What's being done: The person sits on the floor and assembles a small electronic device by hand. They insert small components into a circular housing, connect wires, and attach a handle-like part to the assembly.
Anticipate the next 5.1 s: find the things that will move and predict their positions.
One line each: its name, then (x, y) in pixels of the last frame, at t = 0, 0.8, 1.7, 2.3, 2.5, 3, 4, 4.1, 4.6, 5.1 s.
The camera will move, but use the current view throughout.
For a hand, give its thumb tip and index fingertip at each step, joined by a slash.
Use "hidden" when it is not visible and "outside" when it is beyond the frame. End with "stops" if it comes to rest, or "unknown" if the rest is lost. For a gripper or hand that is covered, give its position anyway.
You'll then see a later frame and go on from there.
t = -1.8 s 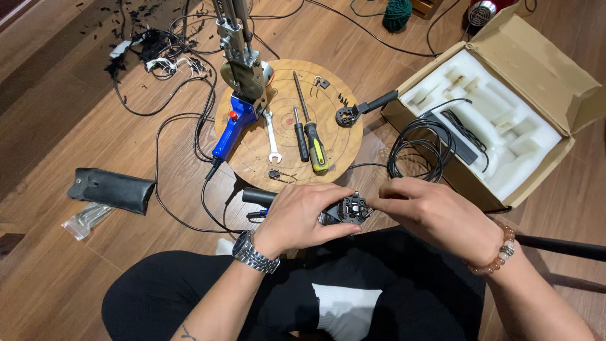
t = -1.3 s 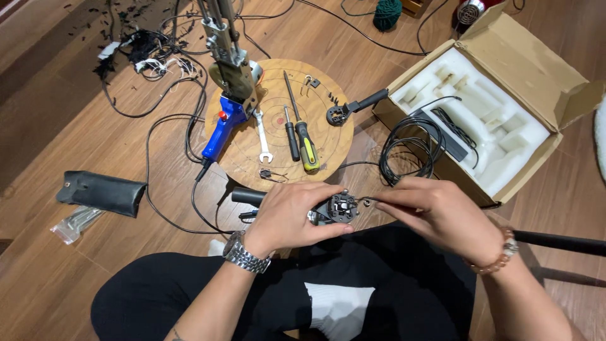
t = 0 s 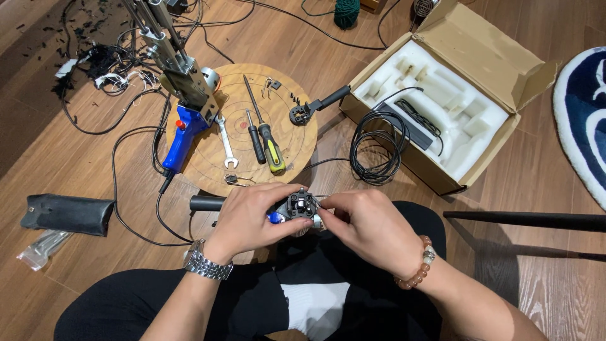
small black hex key: (321, 198) (320, 204) (322, 197) (314, 200) (313, 203) (316, 201) (312, 185) (311, 188) (307, 194) hidden
right hand: (322, 216)/(317, 213) (322, 218)/(314, 192) (321, 218)/(310, 194) (320, 216)/(310, 200) (314, 214)/(306, 202) (319, 219)/(310, 189) (327, 187)/(311, 182) (320, 192)/(307, 189) (317, 205)/(308, 203) (320, 203)/(311, 203)

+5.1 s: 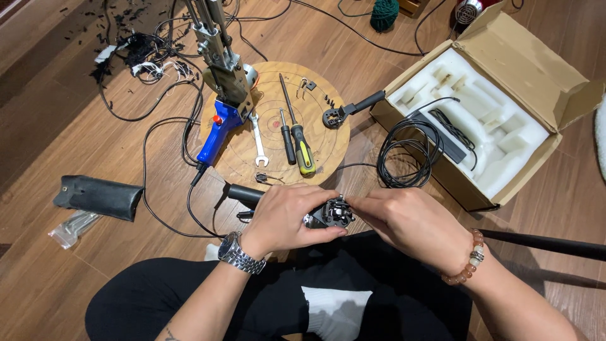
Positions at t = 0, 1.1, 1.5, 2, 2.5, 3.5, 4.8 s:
left hand: (341, 233)/(337, 196) (341, 232)/(338, 196) (341, 232)/(336, 195) (339, 232)/(336, 196) (339, 230)/(337, 196) (340, 231)/(336, 198) (337, 232)/(324, 207)
right hand: (361, 213)/(350, 212) (351, 216)/(348, 215) (355, 221)/(358, 220) (360, 220)/(346, 217) (362, 218)/(340, 211) (350, 215)/(334, 193) (338, 186)/(317, 185)

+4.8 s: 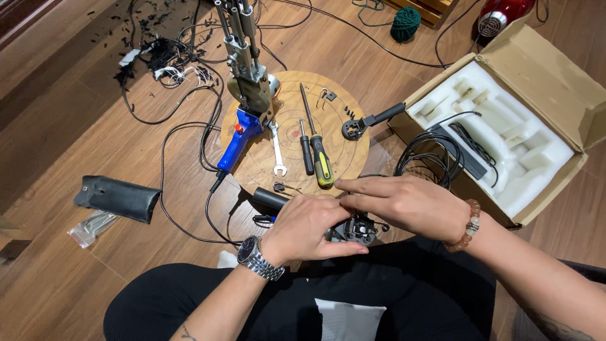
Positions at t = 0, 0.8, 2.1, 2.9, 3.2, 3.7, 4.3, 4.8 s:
small black hex key: hidden (366, 254) (355, 251) (349, 257) (353, 256) (353, 256) (366, 243) (377, 233)
left hand: (361, 252)/(347, 223) (362, 254)/(363, 213) (352, 250)/(359, 215) (354, 250)/(358, 215) (349, 247)/(357, 217) (349, 249)/(360, 213) (362, 256)/(361, 221) (361, 254)/(361, 216)
right hand: (365, 205)/(343, 203) (370, 271)/(369, 268) (353, 264)/(359, 272) (339, 276)/(346, 263) (350, 275)/(350, 256) (351, 273)/(351, 258) (371, 260)/(365, 228) (380, 256)/(377, 239)

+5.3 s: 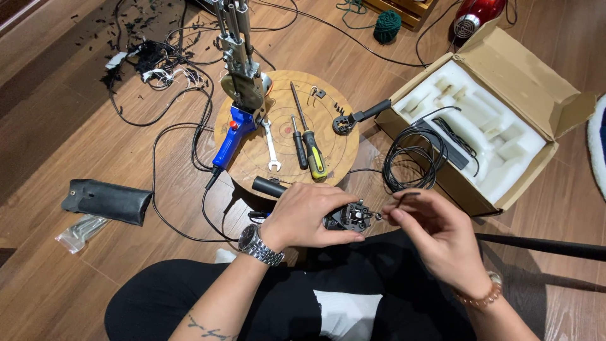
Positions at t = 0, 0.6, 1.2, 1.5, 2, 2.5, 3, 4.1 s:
blue and black power tool with open circular housing: (336, 218) (344, 219) (355, 237) stops
small black hex key: (403, 198) (384, 196) (380, 205) (388, 207) (379, 208) (381, 208) hidden (376, 208)
left hand: (362, 239)/(357, 200) (368, 246)/(363, 195) (379, 210)/(388, 201) (380, 214)/(389, 191) (369, 215)/(387, 189) (372, 215)/(381, 207) (364, 214)/(373, 204) (370, 217)/(379, 206)
right hand: (397, 215)/(394, 200) (381, 210)/(378, 201) (382, 216)/(374, 206) (395, 214)/(385, 200) (389, 223)/(379, 214) (402, 221)/(385, 213) (394, 215)/(376, 206) (400, 217)/(384, 213)

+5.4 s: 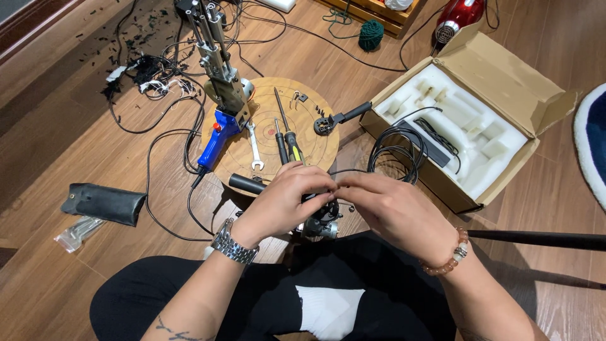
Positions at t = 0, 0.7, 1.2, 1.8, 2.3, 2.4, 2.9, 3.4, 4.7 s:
right hand: (355, 200)/(334, 196) (340, 198)/(329, 184) (336, 206)/(325, 198) (341, 205)/(331, 198) (345, 205)/(332, 198) (346, 207)/(333, 199) (340, 200)/(332, 190) (338, 203)/(332, 195) (348, 201)/(341, 196)

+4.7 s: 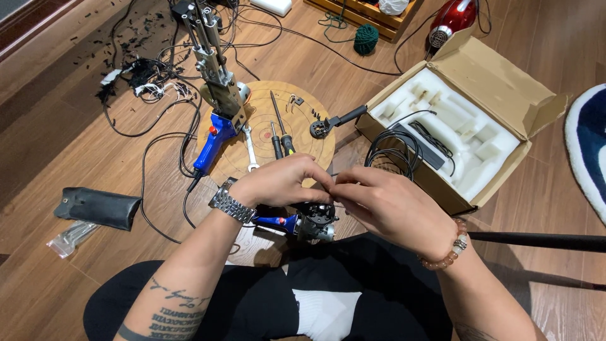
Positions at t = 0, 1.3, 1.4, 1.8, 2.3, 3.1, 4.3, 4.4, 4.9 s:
blue and black power tool with open circular housing: (305, 220) (305, 220) (305, 220) (305, 220) (305, 220) (305, 220) (302, 206) stops
small black hex key: hidden (328, 159) (312, 141) (253, 131) (253, 132) (324, 168) (325, 218) stops
tiny black screw: hidden (330, 177) (323, 169) (321, 150) (314, 151) hidden (313, 158) stops
left hand: (332, 199)/(340, 199) (330, 168)/(335, 161) (316, 148)/(319, 138) (260, 142)/(264, 133) (258, 141)/(264, 135) (319, 180)/(318, 160) (329, 227)/(322, 215) (328, 227)/(321, 216) (325, 223)/(323, 219)
right hand: (345, 204)/(337, 199) (328, 189)/(327, 181) (326, 179)/(322, 169) (327, 155)/(322, 148) (315, 154)/(313, 150) (329, 175)/(324, 155) (333, 221)/(334, 213) (333, 223)/(334, 215) (342, 224)/(332, 212)

